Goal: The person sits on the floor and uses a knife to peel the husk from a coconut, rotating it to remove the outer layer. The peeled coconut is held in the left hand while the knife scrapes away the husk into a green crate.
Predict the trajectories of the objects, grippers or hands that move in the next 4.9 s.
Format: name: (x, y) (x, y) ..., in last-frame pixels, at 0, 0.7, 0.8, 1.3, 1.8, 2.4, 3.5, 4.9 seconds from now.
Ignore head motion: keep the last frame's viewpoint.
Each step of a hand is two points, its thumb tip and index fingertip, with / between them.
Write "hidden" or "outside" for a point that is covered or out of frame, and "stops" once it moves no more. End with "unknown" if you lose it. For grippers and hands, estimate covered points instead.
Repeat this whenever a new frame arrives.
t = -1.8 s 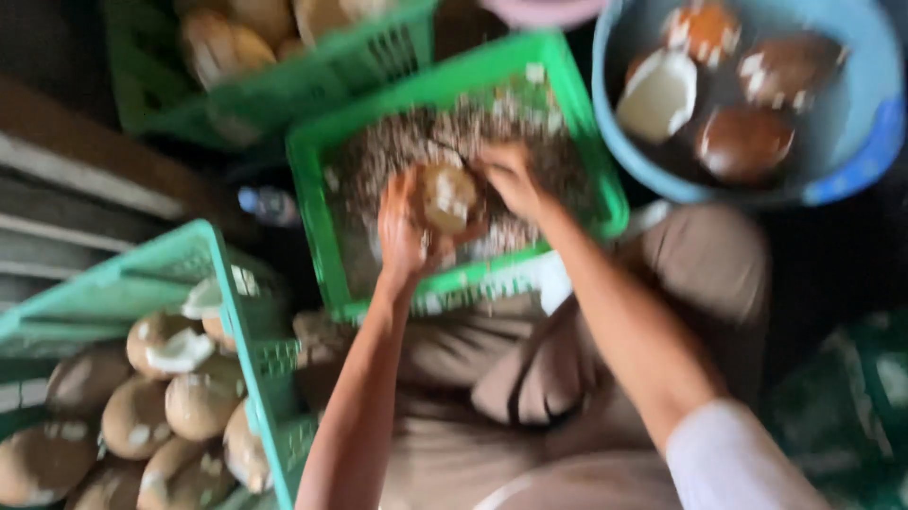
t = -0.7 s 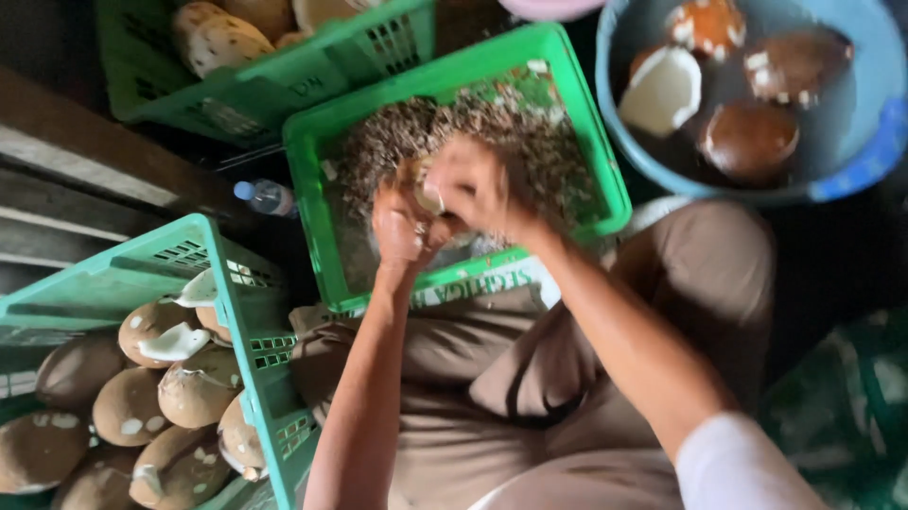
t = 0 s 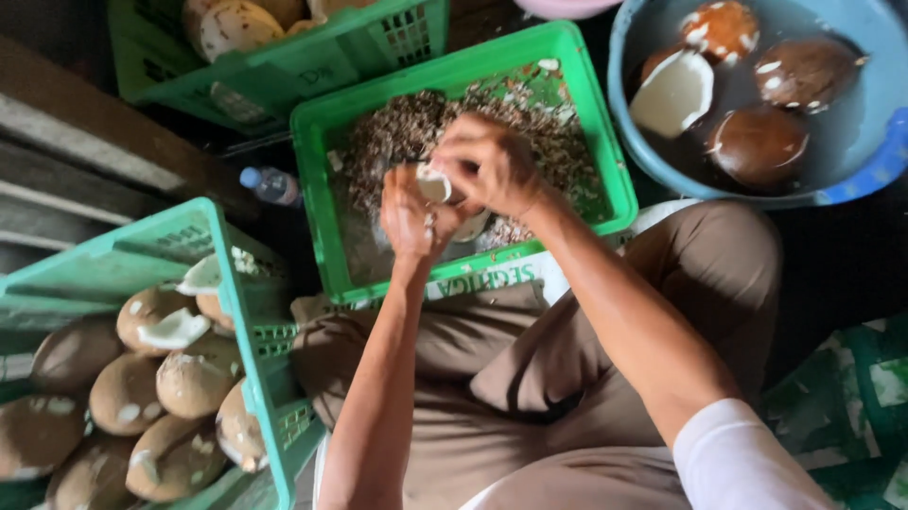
partly peeled coconut: (445, 198) (438, 198) (432, 182) (461, 179) stops
dark peeling knife: (451, 164) (426, 164) (415, 170) (497, 141) (464, 134) (447, 167) (464, 178) (502, 143)
left hand: (472, 202)/(418, 165) (459, 201)/(415, 171) (466, 202)/(415, 163) (475, 216)/(427, 125) (494, 213)/(433, 157) (487, 208)/(438, 163) (491, 192)/(451, 147) (492, 212)/(430, 140)
right hand: (434, 170)/(435, 169) (428, 167)/(428, 164) (428, 170)/(428, 168) (487, 146)/(491, 149) (460, 152)/(465, 162) (459, 163)/(460, 163) (461, 171)/(460, 163) (493, 155)/(488, 154)

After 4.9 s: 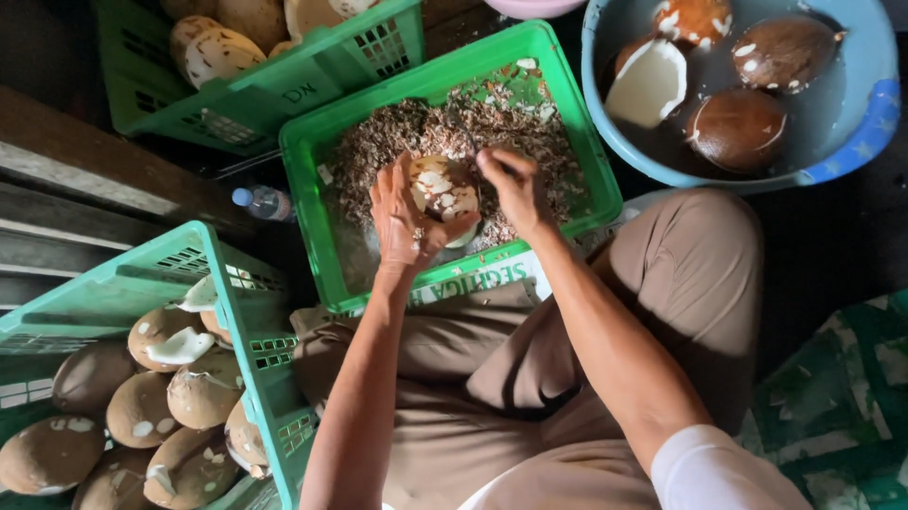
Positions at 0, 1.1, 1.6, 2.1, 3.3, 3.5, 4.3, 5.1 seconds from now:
dark peeling knife: (480, 152) (444, 160) (443, 174) (444, 163) (406, 175) (464, 166) (450, 167) (461, 166)
left hand: (473, 220)/(408, 155) (475, 233)/(425, 163) (473, 233)/(425, 174) (472, 227)/(420, 166) (468, 229)/(407, 168) (462, 234)/(402, 166) (473, 231)/(420, 167) (455, 228)/(419, 165)
right hand: (472, 164)/(467, 164) (439, 166)/(439, 163) (437, 177)/(438, 178) (454, 173)/(454, 173) (412, 174)/(416, 180) (457, 167)/(457, 166) (447, 165)/(443, 165) (448, 176)/(446, 173)

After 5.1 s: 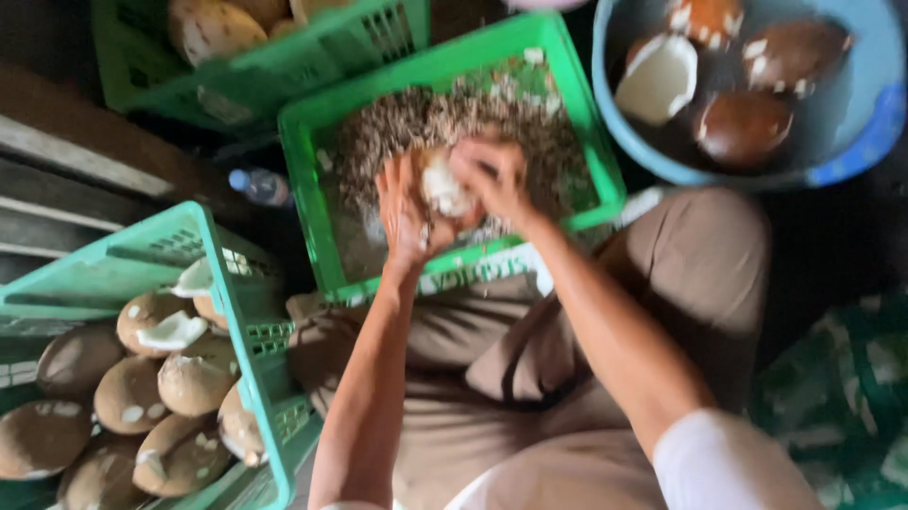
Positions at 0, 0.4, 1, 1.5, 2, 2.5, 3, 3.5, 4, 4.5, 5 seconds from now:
dark peeling knife: (465, 159) (460, 154) (487, 163) (457, 161) (480, 146) (475, 153) (476, 165) (481, 131) (447, 153) (449, 161) (481, 135)
left hand: (457, 222)/(422, 157) (472, 221)/(421, 149) (474, 212)/(418, 158) (475, 231)/(410, 170) (483, 230)/(417, 149) (483, 226)/(413, 158) (488, 219)/(414, 162) (487, 219)/(417, 127) (483, 222)/(437, 145) (481, 217)/(437, 154) (491, 219)/(423, 137)
right hand: (452, 168)/(450, 165) (460, 158)/(464, 149) (478, 159)/(477, 161) (445, 163)/(451, 149) (471, 154)/(472, 153) (466, 164)/(461, 160) (461, 161)/(467, 155) (490, 146)/(487, 146) (454, 155)/(454, 153) (457, 161)/(460, 159) (482, 147)/(478, 146)

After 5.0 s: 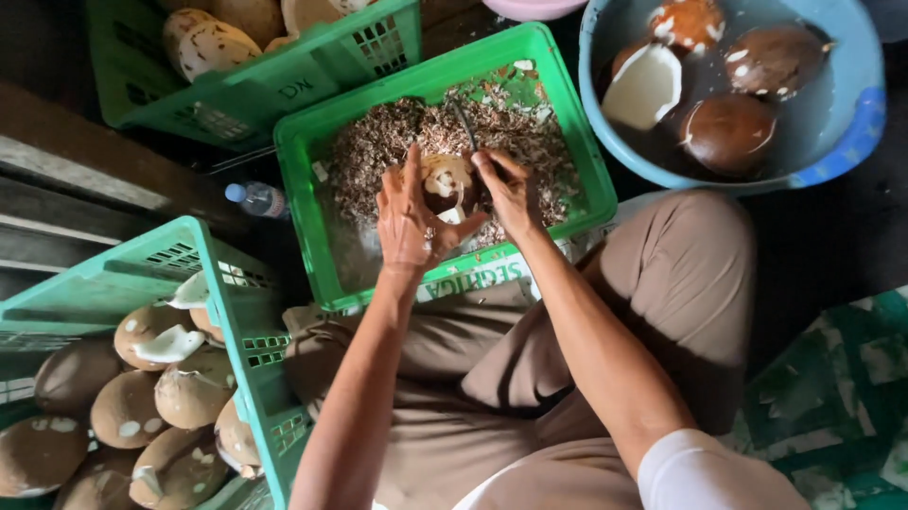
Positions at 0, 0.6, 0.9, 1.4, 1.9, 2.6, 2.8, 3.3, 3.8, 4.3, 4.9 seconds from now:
dark peeling knife: (471, 139) (448, 170) (443, 172) (475, 133) (445, 164) (467, 160) (458, 151) (479, 151) (476, 149) (481, 141) (446, 155)
left hand: (482, 222)/(413, 143) (475, 213)/(417, 150) (470, 211)/(417, 150) (486, 215)/(414, 145) (470, 217)/(431, 148) (477, 211)/(431, 154) (480, 207)/(432, 148) (480, 237)/(435, 140) (473, 241)/(429, 139) (480, 207)/(415, 156) (478, 216)/(423, 151)
right hand: (472, 151)/(468, 150) (443, 167)/(442, 166) (434, 164)/(433, 161) (481, 149)/(475, 152) (452, 167)/(454, 162) (455, 165)/(456, 165) (465, 153)/(461, 153) (483, 159)/(476, 161) (476, 155)/(471, 157) (481, 151)/(481, 152) (439, 165)/(439, 162)

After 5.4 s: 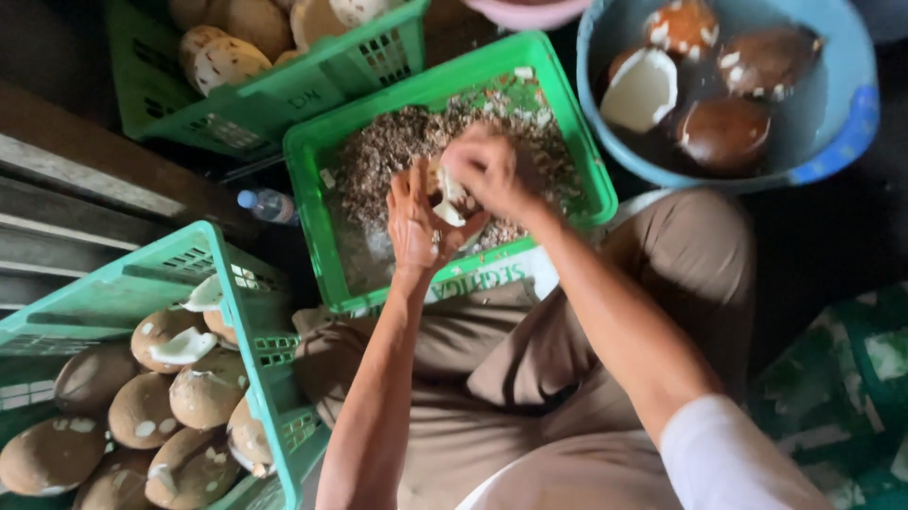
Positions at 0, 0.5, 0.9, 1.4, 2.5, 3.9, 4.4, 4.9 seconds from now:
dark peeling knife: (453, 165) (461, 162) (428, 179) (427, 179) (422, 190) (477, 148) (435, 178) (450, 161)
left hand: (480, 229)/(425, 168) (481, 226)/(423, 161) (482, 218)/(420, 162) (485, 225)/(428, 167) (485, 216)/(428, 158) (474, 230)/(431, 149) (469, 218)/(428, 168) (464, 218)/(421, 165)
right hand: (446, 168)/(444, 173) (453, 175)/(453, 180) (444, 173)/(447, 176) (440, 177)/(440, 175) (441, 177)/(440, 179) (488, 162)/(479, 158) (452, 179)/(452, 179) (443, 181)/(446, 177)

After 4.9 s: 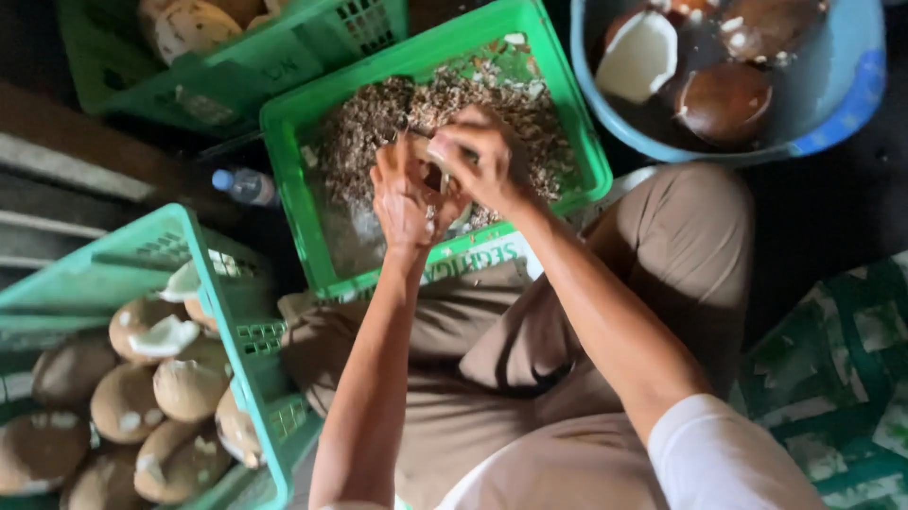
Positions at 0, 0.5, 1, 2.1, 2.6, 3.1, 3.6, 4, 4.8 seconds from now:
partly peeled coconut: (433, 170) (439, 181) (440, 181) (450, 178) (449, 189) (442, 176) (439, 187) (444, 187) (450, 175)
dark peeling knife: (436, 142) (464, 149) (464, 155) (456, 134) (464, 147) (446, 122) (459, 117) (463, 130) (454, 125)
left hand: (453, 201)/(406, 147) (461, 192)/(402, 139) (468, 196)/(407, 146) (473, 201)/(426, 138) (469, 203)/(423, 150) (475, 200)/(422, 142) (465, 202)/(406, 142) (466, 216)/(421, 128) (473, 199)/(425, 141)
right hand: (429, 163)/(432, 160) (448, 143)/(451, 134) (438, 151)/(445, 144) (451, 152)/(450, 155) (462, 148)/(462, 138) (451, 140)/(453, 140) (462, 126)/(455, 132) (463, 135)/(467, 137) (455, 142)/(454, 144)

